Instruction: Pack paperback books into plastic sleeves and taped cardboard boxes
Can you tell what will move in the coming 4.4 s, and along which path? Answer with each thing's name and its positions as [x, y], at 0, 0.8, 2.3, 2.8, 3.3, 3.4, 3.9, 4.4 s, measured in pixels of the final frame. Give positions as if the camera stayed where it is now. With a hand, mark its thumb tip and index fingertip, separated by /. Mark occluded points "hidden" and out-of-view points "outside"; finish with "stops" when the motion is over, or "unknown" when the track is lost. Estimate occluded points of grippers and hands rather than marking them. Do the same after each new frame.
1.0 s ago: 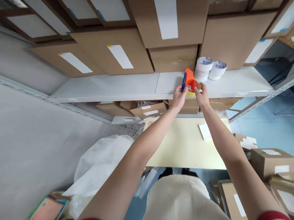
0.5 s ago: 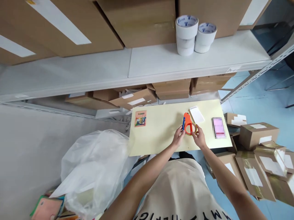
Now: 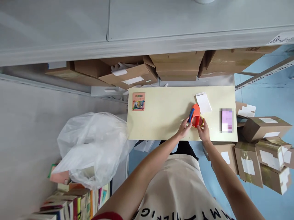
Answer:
translucent plastic sleeve: [78, 158] [77, 155] outside [135, 131] [158, 132] [159, 129] [164, 127] [157, 125]
right hand: [197, 125]/[203, 118] [143, 138]/[141, 132] outside [166, 127]/[175, 124] [179, 129]/[179, 127] [179, 129]/[179, 126] [171, 131]/[173, 122] [156, 124]/[161, 115]

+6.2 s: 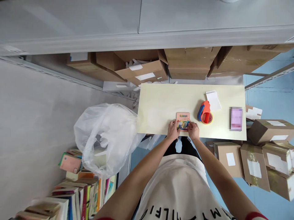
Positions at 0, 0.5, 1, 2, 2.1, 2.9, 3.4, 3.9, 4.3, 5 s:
small pink paperback book: [183, 122] [182, 122] [186, 124] [177, 120] [177, 120] [169, 120] [165, 115] [142, 95] [136, 92] [133, 98]
translucent plastic sleeve: [173, 122] [173, 122] [173, 120] [172, 120] [172, 120] [170, 119] [166, 115] [143, 94] [137, 91] [133, 97]
left hand: [179, 129]/[178, 120] [179, 130]/[181, 122] [185, 130]/[187, 123] [175, 125]/[175, 121] [176, 124]/[175, 121] unknown
right hand: [189, 126]/[188, 123] [185, 125]/[190, 120] [188, 127]/[191, 127] [181, 128]/[185, 123] [182, 128]/[185, 124] [171, 127]/[176, 122] [171, 125]/[175, 120] [152, 106]/[154, 101] [149, 105]/[152, 99] [151, 126]/[154, 119]

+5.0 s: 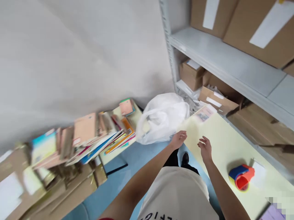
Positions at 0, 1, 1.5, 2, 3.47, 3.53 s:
small cardboard box with white labels: [16, 186] [16, 186] [24, 192] [8, 208] outside outside
left hand: [187, 135]/[186, 133] outside outside outside unknown
right hand: [198, 142]/[201, 137] [66, 212]/[75, 200] [11, 212]/[24, 191] unknown

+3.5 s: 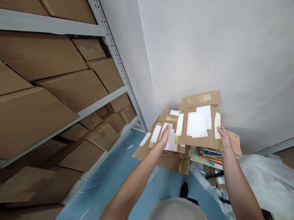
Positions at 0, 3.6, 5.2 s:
small cardboard box with white labels: [199, 121] outside outside
left hand: [170, 125]/[174, 126] outside outside

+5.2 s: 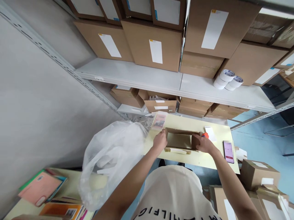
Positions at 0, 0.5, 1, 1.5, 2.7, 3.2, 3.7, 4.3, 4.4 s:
orange and blue tape dispenser: [205, 136] [205, 136] [205, 136] [205, 136] [206, 138] [209, 134] [189, 136] [186, 138] [185, 138]
small cardboard box with white labels: [180, 141] [180, 143] [178, 141] [175, 141] [178, 138] [181, 141] [180, 146] [177, 147] [177, 147]
left hand: [162, 139]/[164, 133] [170, 137]/[168, 133] [168, 148]/[169, 142] [165, 137]/[162, 127] [178, 145]/[178, 132] [183, 149]/[182, 136] [178, 138]/[181, 135] [179, 136]/[179, 137] [176, 137]/[176, 137]
right hand: [199, 146]/[194, 135] [194, 145]/[189, 133] [188, 150]/[188, 144] [188, 139]/[188, 134] [201, 144]/[206, 139] [212, 143]/[212, 137] [193, 131]/[193, 135] [192, 135]/[193, 137] [192, 137]/[193, 138]

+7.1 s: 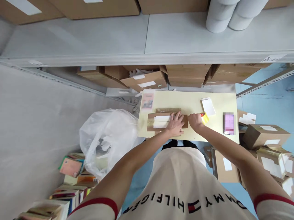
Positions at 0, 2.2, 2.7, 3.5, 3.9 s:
small cardboard box with white labels: [166, 121] [169, 123] [170, 123] [172, 125] [172, 124]
left hand: [183, 133]/[184, 125] [153, 122]/[156, 115] [150, 130]/[151, 129] [161, 132]/[158, 122] [166, 134]/[157, 115]

